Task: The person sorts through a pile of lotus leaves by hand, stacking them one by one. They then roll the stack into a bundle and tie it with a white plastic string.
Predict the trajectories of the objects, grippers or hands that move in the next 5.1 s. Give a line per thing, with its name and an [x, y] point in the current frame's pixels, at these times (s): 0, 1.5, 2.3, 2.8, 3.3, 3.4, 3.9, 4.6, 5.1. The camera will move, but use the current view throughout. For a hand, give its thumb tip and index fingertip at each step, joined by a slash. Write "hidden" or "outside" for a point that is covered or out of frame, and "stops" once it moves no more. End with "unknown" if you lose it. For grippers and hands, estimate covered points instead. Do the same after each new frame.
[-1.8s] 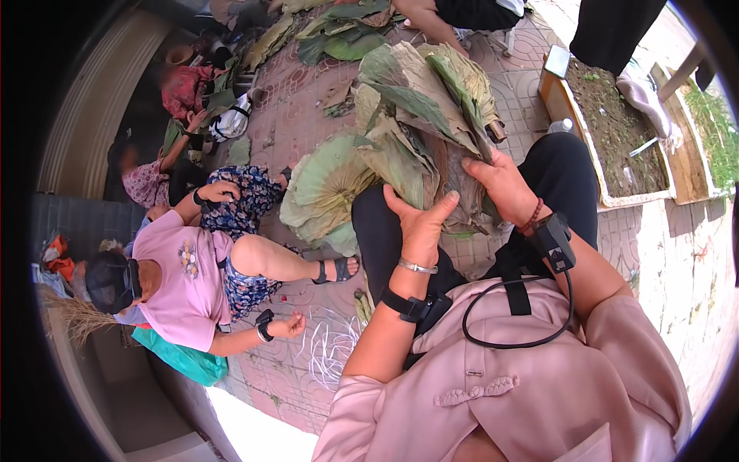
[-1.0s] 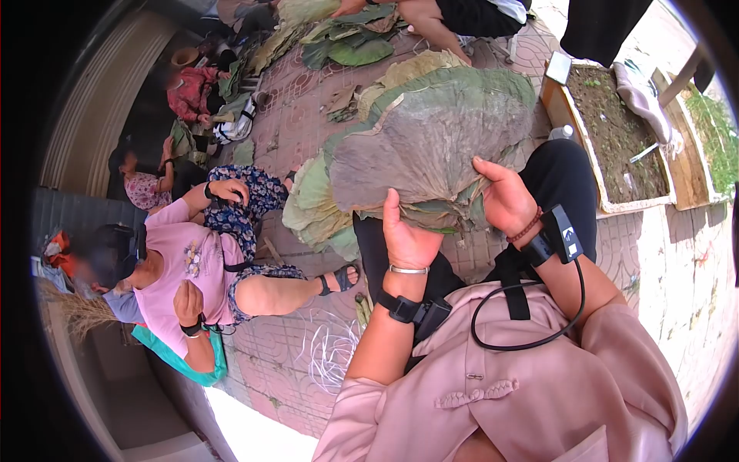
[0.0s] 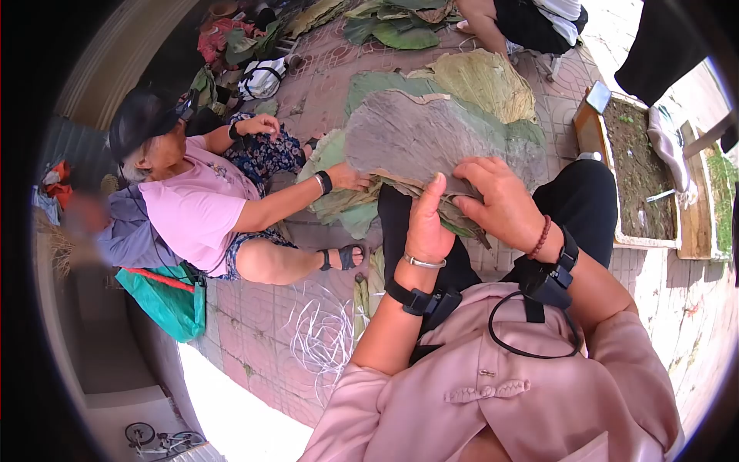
bunch of lotus leaves: [433, 156] [405, 175] [402, 176] [398, 189] [412, 191] [413, 193] [406, 191] [396, 187] [395, 182]
grey and tan dried lotus leaf: [418, 139] [471, 103] stops
large green lotus leaf with yellow underside: hidden [411, 161] [408, 163] [404, 175] [419, 171] [422, 172] [403, 179] [394, 163] [393, 153]
left hand: [432, 176]/[453, 169] [384, 214]/[384, 196] [380, 212]/[389, 200] [369, 228]/[375, 215] [389, 233]/[389, 218] [394, 231]/[394, 218] [406, 215]/[412, 203] [390, 209]/[404, 194] [409, 208]/[410, 194]
right hand: [462, 200]/[461, 174] [506, 119]/[521, 103] [511, 122]/[513, 103] [477, 119]/[480, 102] [475, 125]/[477, 108] [475, 124]/[476, 108] [467, 167]/[449, 154] [425, 208]/[418, 193] [421, 197]/[421, 187]

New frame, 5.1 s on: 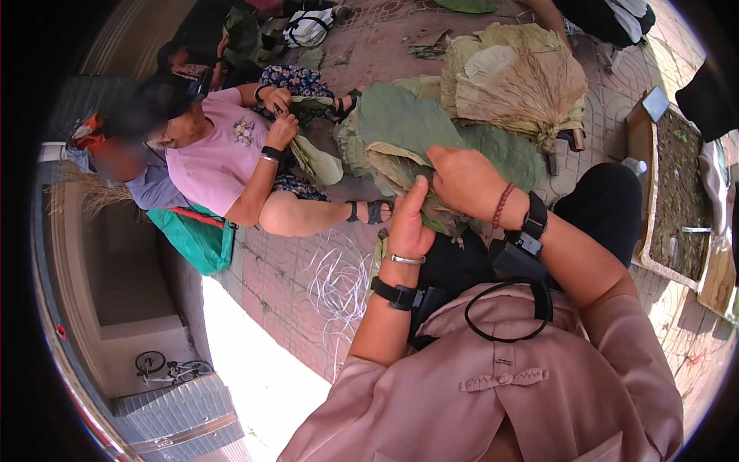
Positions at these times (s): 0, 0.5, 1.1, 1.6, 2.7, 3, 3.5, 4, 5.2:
bunch of lotus leaves: [416, 156] [414, 166] [418, 159] [419, 155] [418, 151] [403, 150] [420, 164] [425, 157] [435, 163]
large green lotus leaf with yellow underside: [416, 127] [460, 69] [513, 70] [519, 66] [508, 69] [508, 69] [508, 69] [508, 69] hidden
torn green and yellow lotus leaf: hidden [416, 157] [424, 150] [423, 145] [429, 133] [441, 126] [433, 41] [540, 62] [524, 68]
brownish dried lotus leaf: hidden hidden hidden hidden hidden hidden [421, 161] [426, 154] [436, 158]
left hand: [427, 184]/[431, 169] [413, 195]/[414, 177] [411, 198]/[407, 177] [410, 195]/[411, 178] [402, 178]/[413, 165] [415, 184]/[417, 168] [405, 191]/[407, 174] [406, 192]/[402, 173] [408, 187]/[409, 172]
right hand: [439, 176]/[441, 165] [478, 66]/[471, 64] [537, 91]/[546, 93] [551, 95]/[559, 86] [425, 202]/[441, 178] [411, 171]/[437, 154] [456, 55]/[450, 43] [544, 84]/[549, 84] [535, 80]/[539, 71]

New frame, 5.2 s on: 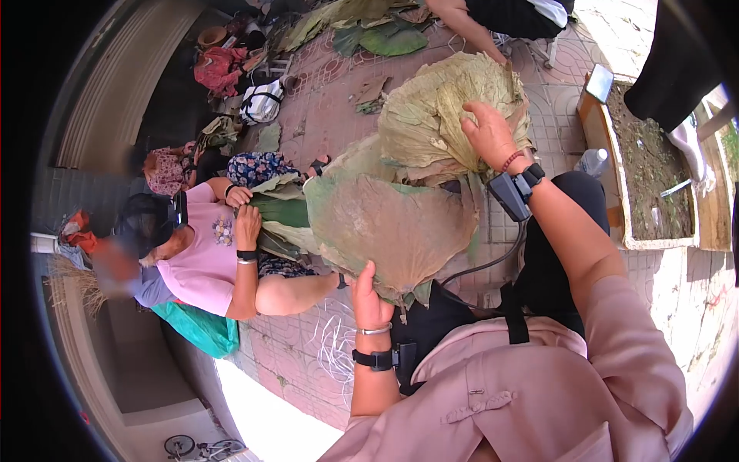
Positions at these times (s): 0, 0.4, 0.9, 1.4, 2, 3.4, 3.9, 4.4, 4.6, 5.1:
bunch of lotus leaves: [390, 233] [380, 243] [363, 251] [355, 259] [361, 259] [378, 237] [378, 239] [375, 241] [376, 242] [355, 252]
torn green and yellow lotus leaf: [450, 113] [436, 130] [436, 130] [436, 130] [436, 130] hidden hidden hidden hidden hidden
brownish dried lotus leaf: [390, 229] [363, 249] [334, 256] [350, 252] [353, 245] [435, 111] [440, 105] [441, 110] [413, 139] [413, 139]
green lotus leaf with pale underside: hidden hidden hidden [336, 250] [347, 257] [372, 225] [371, 227] [370, 229] [368, 232] [349, 239]
left hand: [370, 263]/[370, 246] [350, 262]/[368, 243] [354, 264]/[366, 245] [361, 261]/[367, 245] [381, 263]/[373, 247] [378, 265]/[369, 250] [375, 265]/[369, 252] stops
right hand: [464, 122]/[467, 110] [382, 281]/[382, 239] [381, 264]/[385, 247] [387, 245]/[389, 250] [384, 250]/[385, 237] [467, 132]/[463, 122] [490, 128]/[484, 124] [480, 136]/[486, 126] [437, 173]/[438, 158] [394, 270]/[389, 243]

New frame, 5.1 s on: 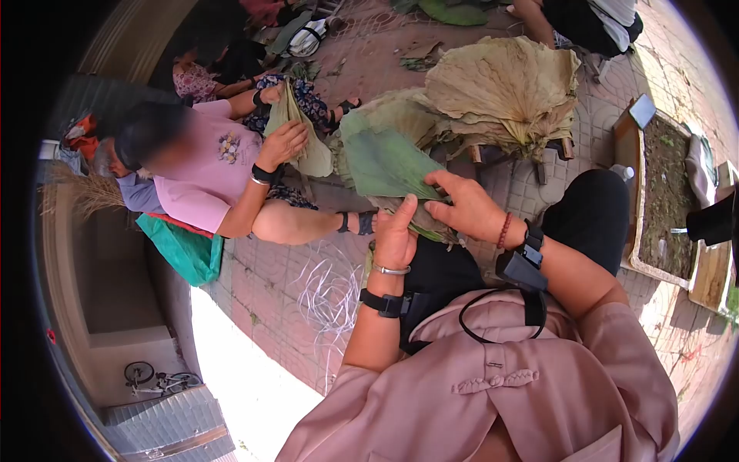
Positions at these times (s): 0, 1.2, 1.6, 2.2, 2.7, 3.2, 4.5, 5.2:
bunch of lotus leaves: [393, 179] [423, 183] [423, 177] [425, 179] [423, 176] [421, 174] [405, 168] [406, 171]
green lotus leaf with pale underside: [390, 164] [481, 32] [533, 70] [526, 66] [523, 67] [521, 64] [495, 82] [495, 82]
grey-brown lotus leaf with green edge: hidden [431, 185] [429, 180] [430, 181] [429, 178] [427, 176] [413, 168] [402, 167]
left hand: [408, 197]/[408, 181] [402, 212]/[395, 188] stops
right hand: [430, 207]/[430, 179] [529, 50]/[520, 49] [536, 95]/[533, 97] [537, 102]/[538, 113] [490, 101]/[487, 95] [485, 89]/[484, 84] [429, 187]/[430, 169] [417, 214]/[416, 179]

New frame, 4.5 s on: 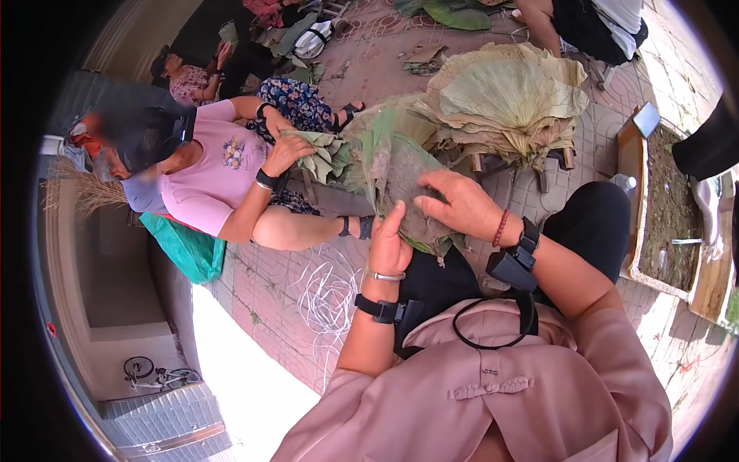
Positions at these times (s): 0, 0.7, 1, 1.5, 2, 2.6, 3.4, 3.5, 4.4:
bunch of lotus leaves: [402, 179] [403, 182] [395, 182] [397, 195] [408, 204] [403, 200] [407, 199] [409, 198] [428, 191]
grey-brown lotus leaf with green edge: [410, 179] [404, 174] [399, 171] [396, 166] [431, 162] [469, 141] [494, 76] [499, 83] [506, 88]
left hand: [400, 204]/[403, 188] [365, 200]/[393, 182] [374, 205]/[390, 186] [391, 212]/[401, 198] [394, 204]/[403, 188] [400, 215]/[393, 190] [400, 220]/[391, 194] [403, 219]/[393, 193] [420, 219]/[409, 191]
right hand: [425, 200]/[427, 180] [412, 226]/[413, 191] [412, 227]/[415, 190] [398, 212]/[408, 188] [435, 169]/[422, 165] [463, 103]/[450, 95] [550, 84]/[554, 76] [553, 95]/[563, 91] [563, 92]/[567, 78]

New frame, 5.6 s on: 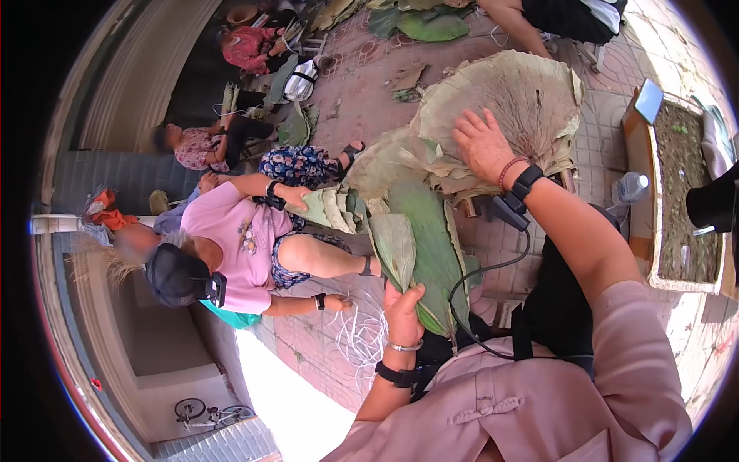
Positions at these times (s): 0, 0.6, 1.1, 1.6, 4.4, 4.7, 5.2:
bunch of lotus leaves: [419, 254] [415, 260] [403, 271] [390, 269] [372, 246] [370, 254] [364, 266]
left hand: [420, 288]/[409, 264] [413, 294]/[404, 273] [394, 297]/[382, 270] [396, 293]/[377, 268] [363, 267]/[351, 256] [364, 271]/[353, 258] [363, 279]/[355, 271]
right hand: [465, 149]/[458, 133] [445, 176]/[435, 160] [507, 119]/[505, 101] [507, 149]/[503, 142] [507, 232]/[506, 226] [505, 247]/[504, 243] [507, 252]/[503, 244]

